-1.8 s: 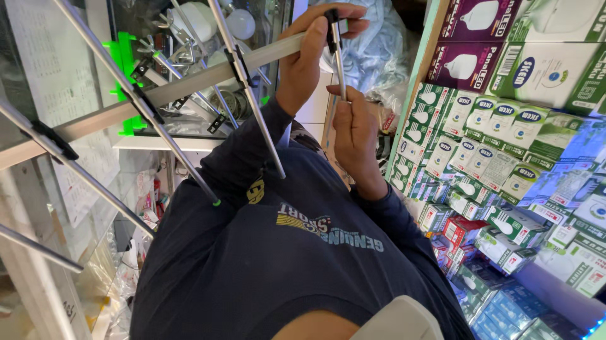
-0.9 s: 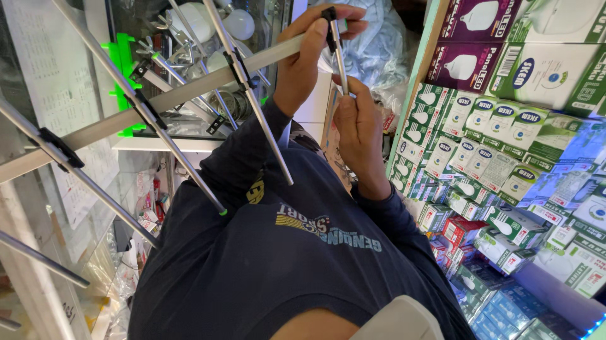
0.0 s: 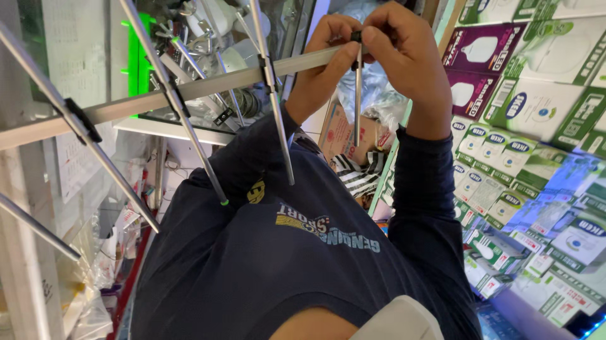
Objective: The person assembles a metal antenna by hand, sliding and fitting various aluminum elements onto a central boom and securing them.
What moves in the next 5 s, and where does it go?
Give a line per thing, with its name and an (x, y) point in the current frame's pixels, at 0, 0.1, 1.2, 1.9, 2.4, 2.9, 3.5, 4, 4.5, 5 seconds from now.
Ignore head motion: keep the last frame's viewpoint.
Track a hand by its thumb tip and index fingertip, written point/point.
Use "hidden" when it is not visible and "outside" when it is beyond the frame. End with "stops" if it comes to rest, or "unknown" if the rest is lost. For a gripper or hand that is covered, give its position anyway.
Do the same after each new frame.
aluminum antenna boom with cross elements: (175, 94) (176, 96) (159, 86) (152, 68) (11, 47) outside outside outside outside outside
short aluminum tube element: (358, 94) (357, 94) (347, 81) (344, 77) (314, 24) outside outside outside outside outside
left hand: (353, 49)/(351, 39) (354, 48)/(354, 37) (329, 27)/(352, 14) (379, 208)/(380, 199) outside outside outside (263, 243)/(266, 200) (163, 73)/(112, 18) (127, 87)/(61, 28)
right hand: (370, 33)/(369, 33) (380, 26)/(375, 31) (344, 93)/(333, 94) (346, 80)/(332, 85) (314, 36)/(299, 29) (302, 14)/(295, 13) outside outside outside outside

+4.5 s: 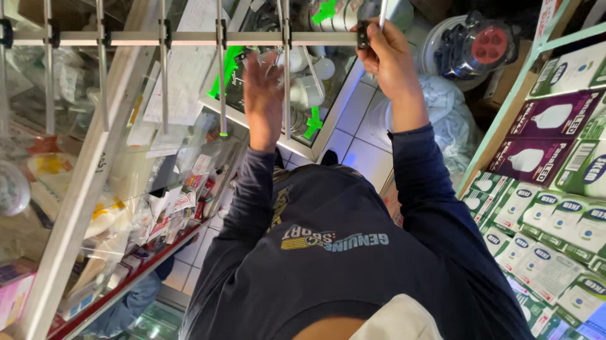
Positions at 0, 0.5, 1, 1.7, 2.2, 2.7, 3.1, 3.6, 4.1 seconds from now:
aluminum antenna boom with cross elements: (166, 39) (141, 49) (157, 72) (324, 15) (304, 49) (286, 93) (284, 101) (265, 105) (230, 113)
short aluminum tube element: (383, 14) (387, 33) (403, 94) (378, 140) (310, 154) (275, 180) (285, 173) (264, 167) (228, 159)
left hand: (269, 91)/(252, 57) (245, 91)/(224, 55) (297, 128)/(269, 87) (345, 80)/(346, 57) (302, 51)/(304, 17) (294, 81)/(306, 70) (293, 74)/(296, 79) (262, 73)/(279, 75) (215, 118)/(246, 118)
right hand: (374, 28)/(357, 34) (375, 49)/(364, 51) (394, 98)/(383, 98) (373, 150)/(365, 136) (301, 168)/(296, 144) (254, 185)/(258, 165) (260, 176)/(269, 156) (238, 173)/(262, 140) (231, 171)/(233, 146)

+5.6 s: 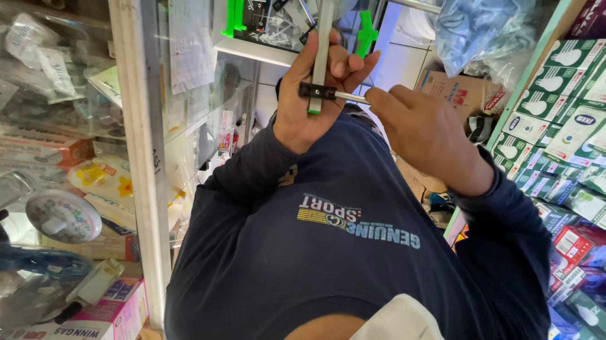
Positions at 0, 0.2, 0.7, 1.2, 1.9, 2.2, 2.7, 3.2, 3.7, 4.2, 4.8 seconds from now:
aluminum antenna boom with cross elements: (324, 38) (331, 36) (330, 36) (331, 35) outside outside outside outside outside outside outside
short aluminum tube element: (365, 100) (358, 98) (364, 95) (364, 96) (365, 100) (361, 105) (404, 58) outside outside outside outside
left hand: (309, 33)/(333, 42) (315, 37)/(341, 46) (312, 33)/(340, 41) (318, 32)/(351, 32) outside (358, 4)/outside outside outside outside outside outside
right hand: (374, 111)/(367, 95) (367, 109)/(367, 99) (368, 103)/(375, 96) (367, 106)/(375, 94) (372, 109)/(370, 95) (369, 111)/(366, 99) (403, 70)/(445, 19) (414, 53)/(392, 42) (439, 26)/(414, 26) (429, 12)/(409, 20) (415, 22)/(394, 21)

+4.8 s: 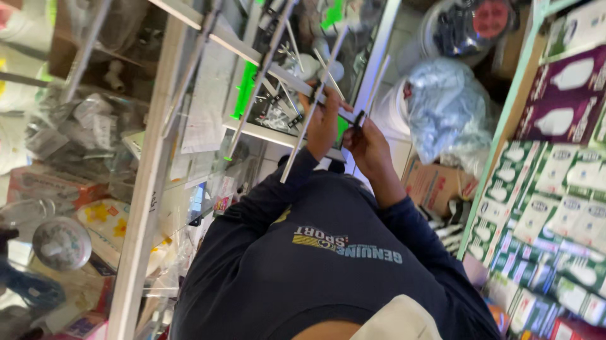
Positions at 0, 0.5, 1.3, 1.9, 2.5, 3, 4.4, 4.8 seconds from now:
aluminum antenna boom with cross elements: (246, 53) (260, 65) (265, 62) (269, 61) (275, 62) (271, 58) (279, 51) (288, 51)
short aluminum tube element: (376, 87) (373, 96) (372, 115) (380, 107) (380, 116) (389, 102) (395, 93) (401, 97)
left hand: (334, 96)/(323, 88) (335, 95)/(340, 103) (329, 85)/(335, 112) (361, 135)/(354, 102) (364, 139)/(359, 107) (367, 134)/(358, 106) (382, 125)/(388, 108) (394, 126)/(389, 104)
right hand: (369, 121)/(355, 120) (392, 111)/(396, 99) (396, 74)/(384, 94) (400, 70)/(391, 88) (401, 74)/(392, 94) (406, 83)/(412, 76) (380, 126)/(384, 115) (391, 128)/(394, 116)

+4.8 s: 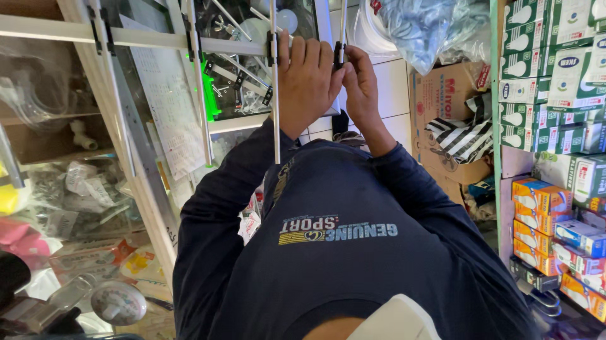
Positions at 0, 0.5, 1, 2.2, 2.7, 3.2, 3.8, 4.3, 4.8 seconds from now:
aluminum antenna boom with cross elements: (189, 42) (193, 45) (196, 51) (191, 53) (201, 24) outside outside outside outside
short aluminum tube element: (343, 24) (346, 22) (344, 34) (350, 38) hidden hidden hidden hidden hidden
left hand: (343, 67)/(324, 45) (342, 67)/(328, 57) (343, 73)/(329, 62) (347, 85)/(333, 70) (400, 68)/(397, 33) outside outside outside outside
right hand: (348, 65)/(345, 49) (349, 64)/(344, 51) outside/(343, 8) (356, 22)/(344, 8) (362, 37)/(368, 26) outside outside outside outside

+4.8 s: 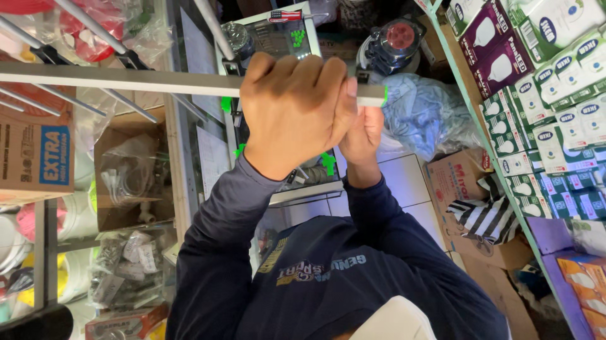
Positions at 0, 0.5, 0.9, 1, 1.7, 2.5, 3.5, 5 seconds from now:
aluminum antenna boom with cross elements: (185, 82) (201, 81) (202, 73) (200, 79) (176, 97) (171, 112) (183, 114) (219, 126)
left hand: (353, 82)/(327, 90) (374, 103)/(379, 61) (376, 91)/(368, 35) (370, 99)/(365, 48) (350, 110)/(329, 108) (340, 121)/(324, 118) (368, 138)/(327, 123) (350, 143)/(333, 125)
right hand: (358, 109)/(346, 86) (375, 116)/(349, 108) (377, 114)/(363, 102) (368, 116)/(360, 97) (347, 120)/(336, 118) (343, 119)/(342, 120) (341, 135)/(333, 126) (356, 134)/(351, 127)

